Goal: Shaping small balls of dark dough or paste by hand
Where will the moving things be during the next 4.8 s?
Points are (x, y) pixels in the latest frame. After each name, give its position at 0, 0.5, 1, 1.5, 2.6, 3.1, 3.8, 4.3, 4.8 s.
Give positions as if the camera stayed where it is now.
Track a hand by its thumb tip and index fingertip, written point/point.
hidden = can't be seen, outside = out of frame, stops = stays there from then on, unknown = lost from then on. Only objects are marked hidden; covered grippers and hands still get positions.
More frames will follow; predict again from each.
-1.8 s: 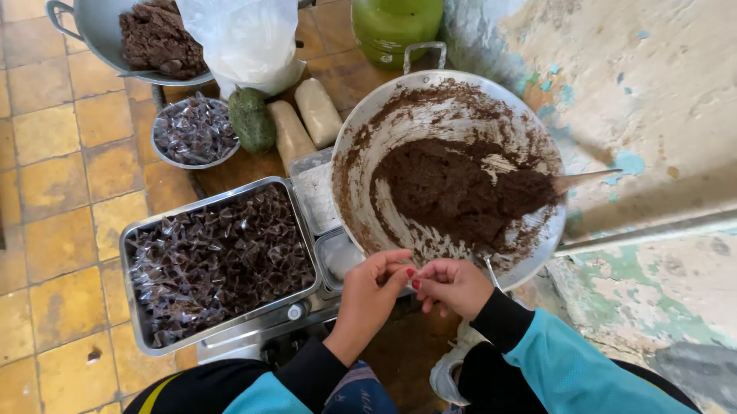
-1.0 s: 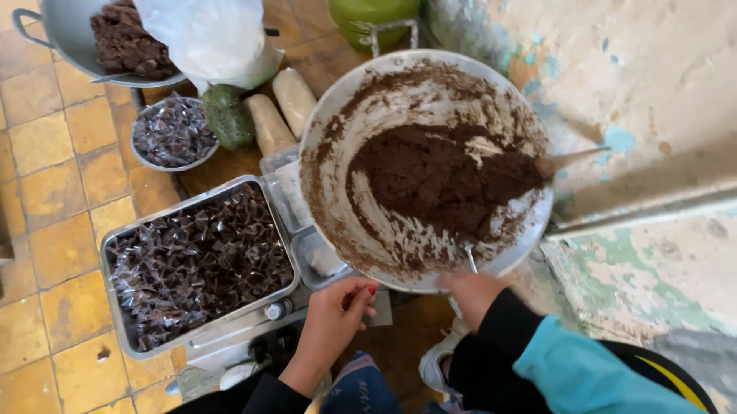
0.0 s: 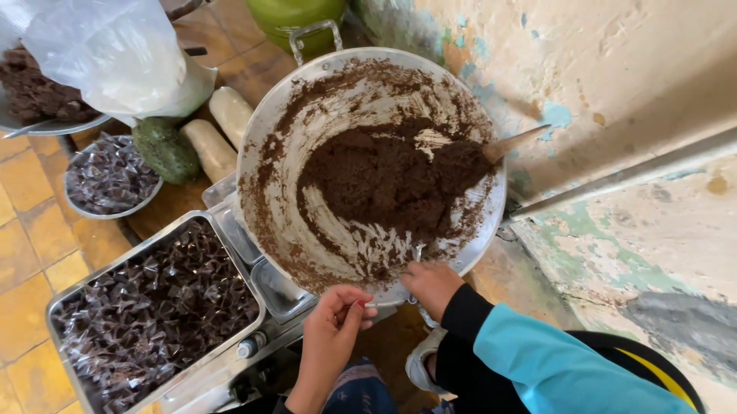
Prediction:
metal spoon: (417, 255) (412, 237) (397, 232) (387, 233) (352, 280) (345, 296) (348, 282) (362, 277) (357, 284)
clear plastic wrapper: (378, 304) (370, 292) (375, 337) (328, 272) (334, 274) stops
small lump of dark paste: hidden hidden hidden (371, 240) (327, 262) (326, 270) (317, 275) (318, 272) (326, 275)
left hand: (359, 302)/(368, 300) (357, 294)/(362, 290) (369, 324)/(372, 332) (316, 279)/(317, 271) (312, 281)/(324, 264) (311, 278)/(320, 260) (310, 282)/(322, 263) (315, 282)/(324, 263) (317, 285)/(329, 268)
right hand: (418, 288)/(409, 286) (416, 245)/(411, 238) (406, 240)/(396, 232) (416, 216)/(407, 227) (404, 290)/(388, 291) (399, 339)/(382, 319) (414, 294)/(398, 291) (424, 282)/(403, 274) (422, 309)/(403, 299)

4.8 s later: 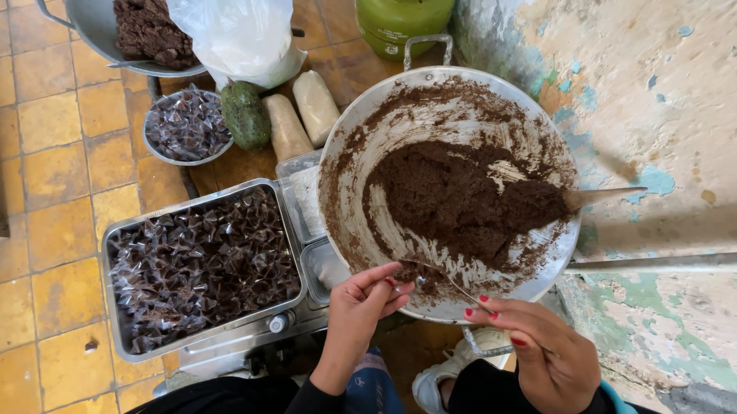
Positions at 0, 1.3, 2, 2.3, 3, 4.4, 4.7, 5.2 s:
metal spoon: (461, 290) (453, 295) (474, 266) (432, 281) (449, 272) stops
clear plastic wrapper: (408, 277) (411, 280) (413, 281) (411, 285) (432, 307) (433, 309) (437, 312) (439, 311)
small lump of dark paste: (408, 273) (408, 275) (413, 277) (411, 281) (431, 307) stops
left hand: (389, 281)/(400, 266) (389, 283)/(402, 266) (393, 281)/(405, 268) (391, 285)/(403, 272) (407, 300)/(426, 294) (431, 323)/(427, 270) (440, 328)/(432, 271) (433, 322)/(428, 268)
right hand: (518, 332)/(494, 317) (495, 347)/(479, 337) (491, 296)/(473, 287) (424, 324)/(420, 300) (469, 319)/(463, 311) (450, 313)/(446, 311) (451, 311)/(450, 308) (448, 319)/(442, 294)

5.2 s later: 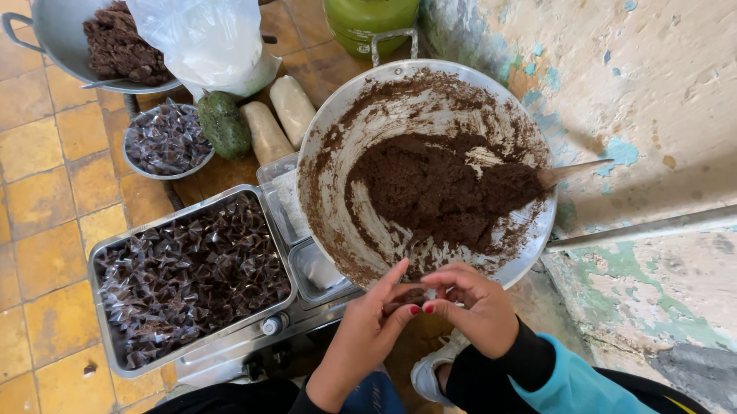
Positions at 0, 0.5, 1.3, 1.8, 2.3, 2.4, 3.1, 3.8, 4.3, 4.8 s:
clear plastic wrapper: (419, 298) (418, 301) (417, 303) (423, 298) (419, 308) (418, 311) (414, 323) (418, 310) stops
small lump of dark paste: (416, 298) (415, 301) (415, 303) (423, 298) (418, 309) (416, 312) (412, 325) (418, 311) stops
left hand: (413, 309)/(406, 257) (416, 314)/(403, 255) (418, 313)/(406, 256) (408, 304)/(402, 264) (413, 311)/(414, 301) (414, 317)/(415, 302) (403, 328)/(407, 314) (416, 312)/(417, 299) (418, 308)/(418, 297) (402, 301)/(403, 280)
right hand: (429, 305)/(422, 281) (432, 300)/(422, 292) (430, 300)/(419, 295) (441, 292)/(436, 299) (441, 304)/(428, 305) (440, 305)/(428, 307) (442, 314)/(427, 320) (438, 303)/(427, 302) (436, 306)/(427, 305) (431, 307)/(426, 306)

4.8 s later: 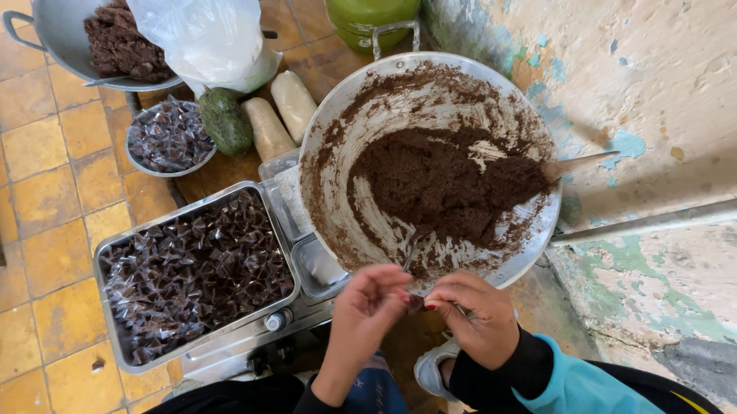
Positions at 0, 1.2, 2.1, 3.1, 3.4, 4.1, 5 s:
small lump of dark paste: (416, 302) (421, 303) (415, 304) (423, 305) (425, 303) (429, 309) (424, 302)
left hand: (403, 297)/(404, 275) (408, 299)/(407, 285) (402, 293)/(410, 287) (415, 307)/(416, 300) (419, 311)/(418, 302) (422, 312)/(425, 305) (418, 311)/(422, 297)
right hand: (432, 302)/(427, 301) (440, 304)/(423, 289) (434, 336)/(423, 325) (435, 319)/(433, 309) (434, 315)/(431, 288) (427, 327)/(435, 313) (435, 312)/(431, 297)

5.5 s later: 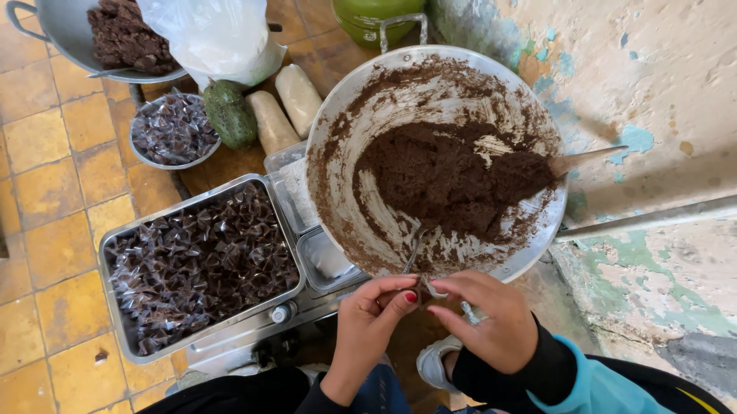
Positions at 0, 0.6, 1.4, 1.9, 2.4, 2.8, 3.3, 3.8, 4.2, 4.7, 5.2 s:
clear plastic wrapper: (423, 289) (360, 295) (248, 292) (245, 297) hidden hidden hidden hidden hidden hidden hidden
small lump of dark paste: (421, 291) (360, 295) (248, 292) (245, 297) hidden hidden hidden hidden hidden hidden hidden
left hand: (411, 295)/(414, 282) (349, 304)/(349, 283) (247, 298)/(237, 283) (246, 307)/(242, 284) (296, 305)/(304, 296) (294, 306)/(308, 291) (299, 307)/(313, 293) (308, 314)/(315, 302) (314, 313)/(317, 300) (318, 310)/(314, 276) (324, 313)/(314, 277)
right hand: (431, 313)/(432, 283) (373, 300)/(373, 295) (284, 298)/(281, 286) (330, 289)/(326, 279) (339, 264)/(338, 243) (309, 260)/(321, 257) (311, 267)/(331, 250) (326, 273)/(330, 266) (327, 281)/(329, 272) (328, 278)/(329, 267) (327, 283)/(326, 276)

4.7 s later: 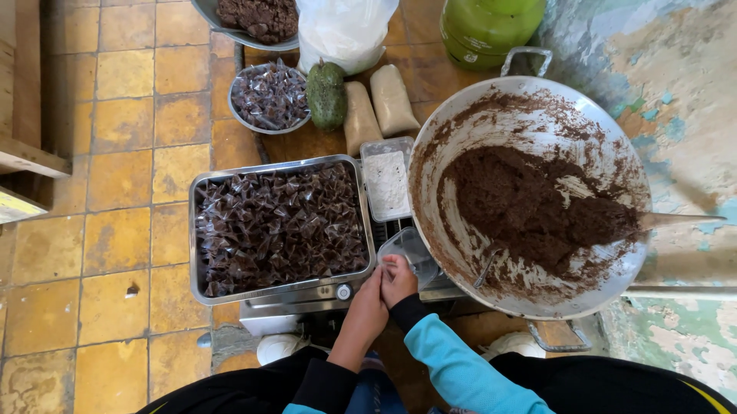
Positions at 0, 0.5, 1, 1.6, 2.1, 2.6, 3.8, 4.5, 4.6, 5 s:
clear plastic wrapper: hidden hidden (390, 277) (401, 272) (483, 304) (473, 283) (483, 311) (460, 315) (459, 313) (460, 309)
left hand: (381, 295)/(381, 263) (384, 300)/(380, 264) (386, 300)/(380, 268) (389, 280)/(379, 258) (487, 285)/(471, 302) (398, 271)/(402, 270) (391, 284)/(402, 255) (416, 275)/(415, 281) (408, 276)/(409, 270) (395, 280)/(401, 265)
right hand: (382, 269)/(385, 260) (381, 274)/(381, 267) (383, 285)/(385, 266) (403, 274)/(407, 264) (488, 296)/(486, 280) (494, 275)/(485, 268) (505, 307)/(491, 298) (478, 312)/(467, 305) (477, 312)/(467, 303) (479, 306)/(469, 297)

